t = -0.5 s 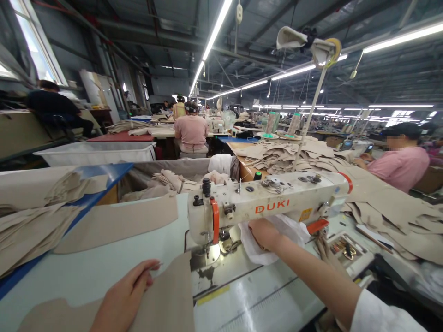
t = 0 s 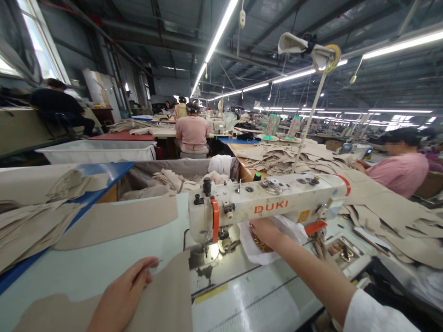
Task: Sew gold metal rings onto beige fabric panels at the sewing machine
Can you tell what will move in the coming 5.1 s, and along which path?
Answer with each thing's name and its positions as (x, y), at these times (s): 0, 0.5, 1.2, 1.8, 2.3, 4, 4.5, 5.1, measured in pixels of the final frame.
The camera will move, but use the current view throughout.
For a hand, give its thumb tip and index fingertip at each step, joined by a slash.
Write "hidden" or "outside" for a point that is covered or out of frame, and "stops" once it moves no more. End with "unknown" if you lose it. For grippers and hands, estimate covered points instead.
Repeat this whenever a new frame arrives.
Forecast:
beige fabric panel: (138, 312) (139, 312) outside stops
gold metal ring: hidden hidden (234, 274) (205, 313) outside outside outside hidden
small beige fabric tab: (159, 261) (159, 261) (180, 277) (196, 316) outside outside outside outside
left hand: (145, 273)/(157, 264) (147, 272)/(157, 265) (171, 284)/(184, 276) (194, 315)/(197, 318) outside unknown

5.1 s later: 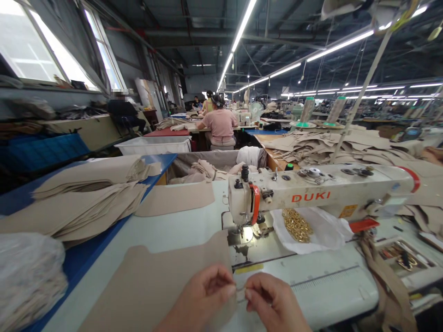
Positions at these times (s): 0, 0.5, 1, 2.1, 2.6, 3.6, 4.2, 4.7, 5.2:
beige fabric panel: (161, 286) (171, 294) (171, 298) (176, 292) (176, 290) (176, 291) (180, 285) (193, 266) (194, 264)
small beige fabric tab: (240, 294) (239, 258) hidden hidden hidden hidden hidden hidden hidden
left hand: (233, 283)/(231, 283) (226, 260)/(227, 247) (229, 253)/(233, 256) (231, 249)/(235, 257) (233, 251)/(236, 258) (232, 251)/(237, 256) (237, 248)/(242, 250) (242, 235)/(246, 238) (242, 234)/(246, 238)
right hand: (244, 293)/(245, 304) (240, 257)/(243, 261) (235, 253)/(235, 254) (244, 287)/(242, 283) (235, 284)/(233, 281) (236, 269)/(233, 265) (239, 263)/(238, 260) (245, 248)/(243, 247) (245, 245)/(244, 245)

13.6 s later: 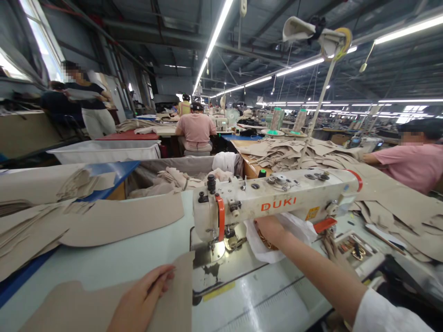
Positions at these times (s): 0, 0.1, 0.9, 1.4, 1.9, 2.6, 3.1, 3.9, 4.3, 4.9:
beige fabric panel: (114, 309) (114, 310) outside outside stops
gold metal ring: hidden hidden (238, 258) (192, 302) (190, 293) (190, 298) (183, 309) outside outside (192, 319)
small beige fabric tab: hidden hidden (175, 283) (187, 302) (183, 303) (184, 301) (184, 314) (185, 331) outside (195, 320)
left hand: (163, 279)/(172, 271) (164, 279)/(172, 271) (172, 289)/(179, 286) (176, 312)/(189, 308) (175, 310)/(183, 313) (180, 307)/(184, 317) (183, 315)/(182, 324) (193, 330)/outside outside (194, 323)/(188, 324)
right hand: (253, 217)/(254, 217) (254, 218)/(254, 218) (236, 264)/(236, 262) (190, 312)/(192, 297) (186, 295)/(187, 293) (192, 298)/(191, 306) (193, 312)/(187, 322) (185, 329)/(194, 324) outside (194, 324)/(207, 323)

